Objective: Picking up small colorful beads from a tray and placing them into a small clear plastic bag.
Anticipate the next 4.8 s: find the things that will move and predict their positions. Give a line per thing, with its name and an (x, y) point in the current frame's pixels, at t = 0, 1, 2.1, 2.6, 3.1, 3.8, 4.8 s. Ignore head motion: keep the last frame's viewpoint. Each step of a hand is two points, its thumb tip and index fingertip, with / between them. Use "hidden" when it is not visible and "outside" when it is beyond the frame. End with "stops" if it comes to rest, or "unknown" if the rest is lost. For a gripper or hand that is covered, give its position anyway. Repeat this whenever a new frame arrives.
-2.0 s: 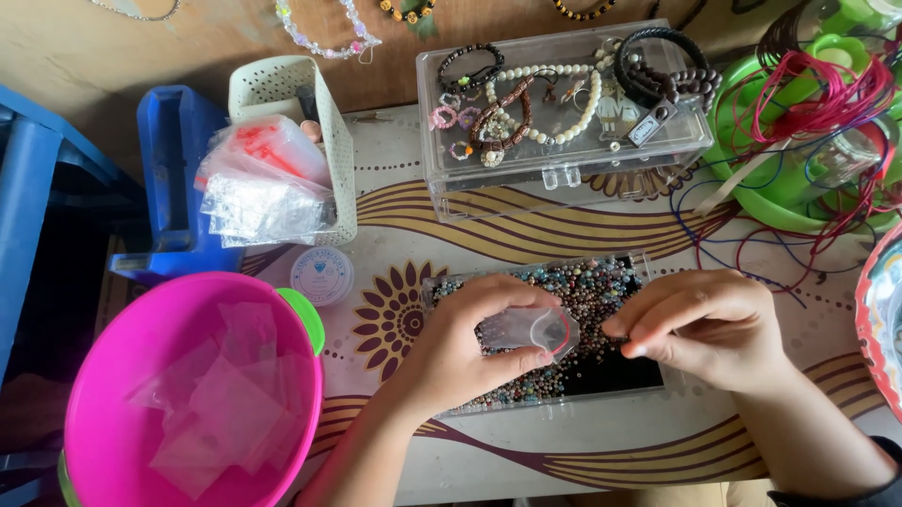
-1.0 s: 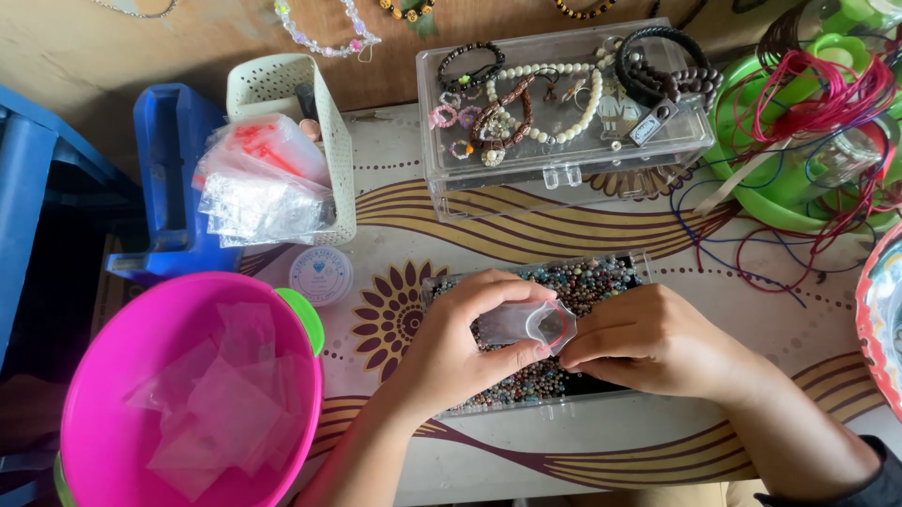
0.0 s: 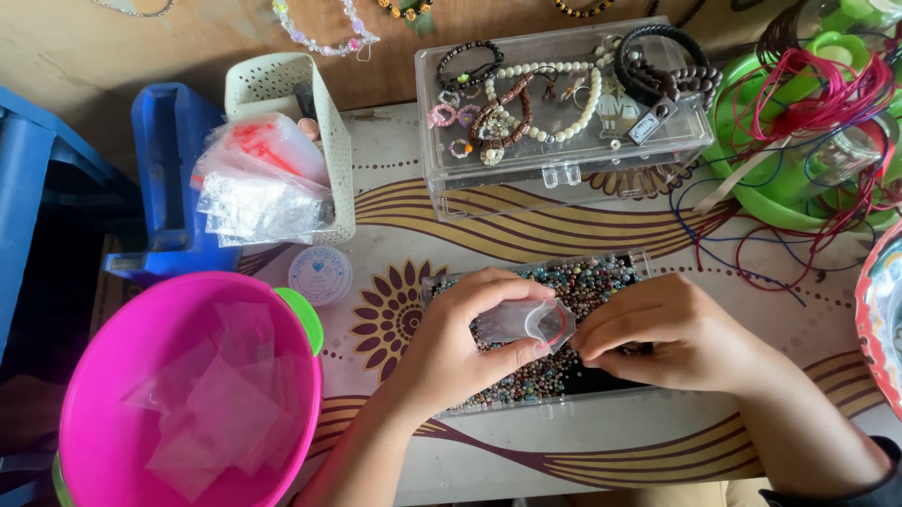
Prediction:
left hand: (548, 344)/(548, 297) (553, 362)/(558, 310) (551, 347)/(551, 300) (554, 357)/(556, 304) (548, 341)/(548, 296) (552, 359)/(558, 307) (549, 343)/(549, 299)
right hand: (589, 367)/(583, 361) (631, 359)/(616, 357) (573, 364)/(564, 365) (641, 346)/(634, 341) (579, 364)/(572, 359) (640, 347)/(633, 345) (566, 385)/(560, 383)

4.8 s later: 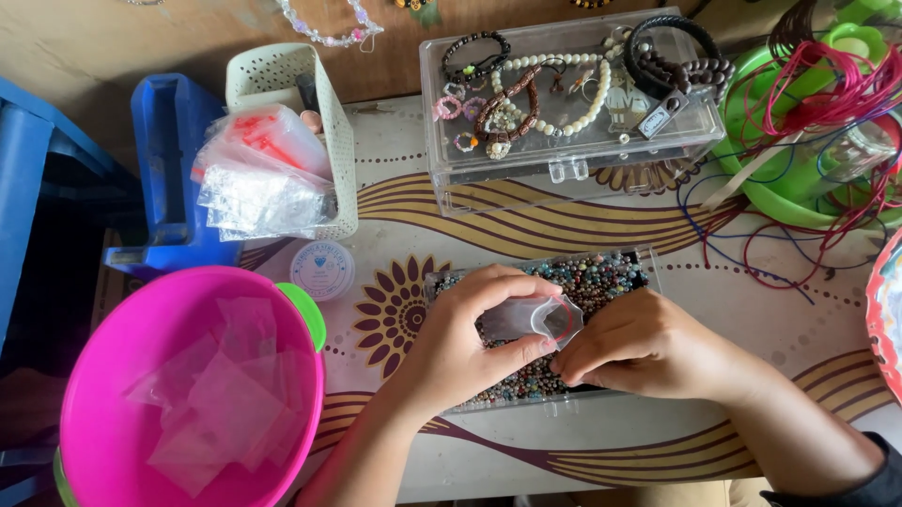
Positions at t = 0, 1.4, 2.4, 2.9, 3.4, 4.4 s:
right hand: (570, 383)/(564, 380) (577, 378)/(571, 376) (643, 347)/(631, 348) (599, 357)/(594, 352) (590, 366)/(582, 364) (642, 341)/(644, 335)

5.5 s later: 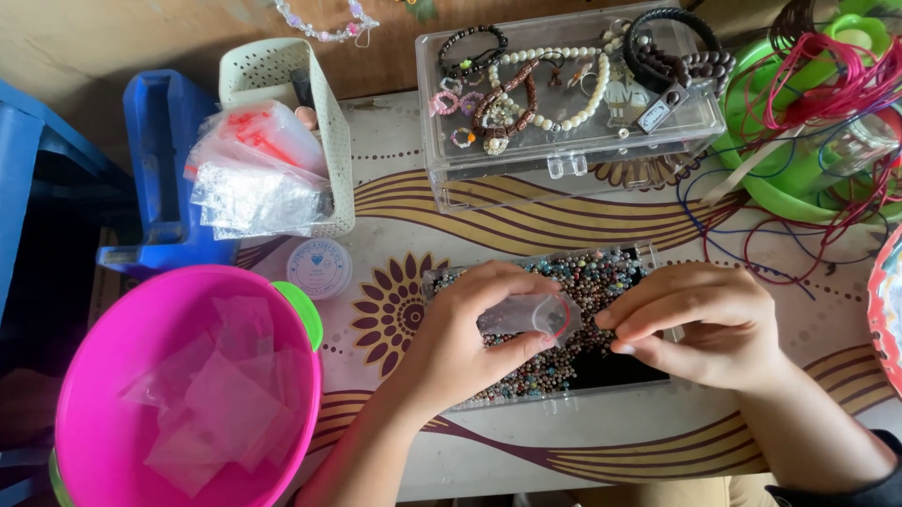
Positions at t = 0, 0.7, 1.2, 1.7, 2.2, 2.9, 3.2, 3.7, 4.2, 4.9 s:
right hand: (623, 344)/(620, 339) (562, 369)/(560, 370) (624, 343)/(616, 337) (566, 372)/(560, 372) (561, 372)/(558, 372) (639, 351)/(629, 342) (564, 384)/(558, 378) (572, 378)/(568, 375) (609, 366)/(607, 366) (619, 361)/(612, 364)

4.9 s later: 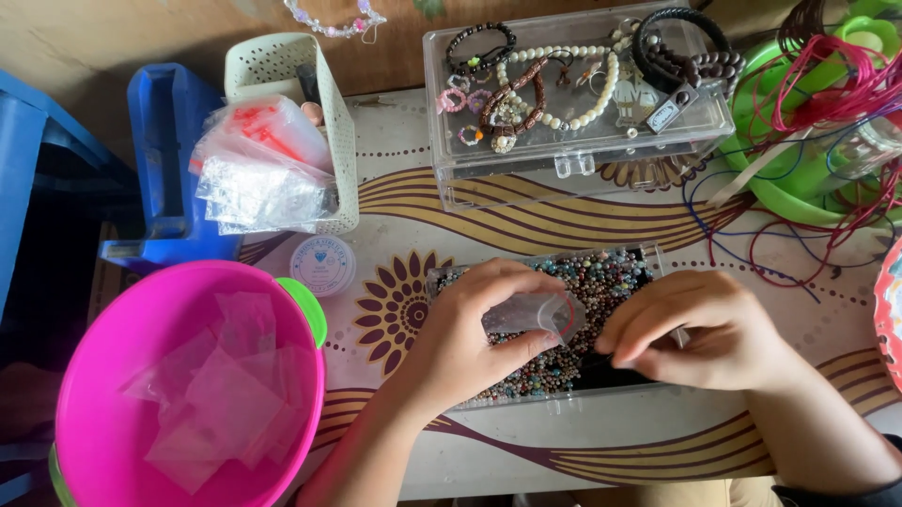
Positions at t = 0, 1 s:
right hand: (626, 361)/(618, 364) (577, 357)/(569, 359)

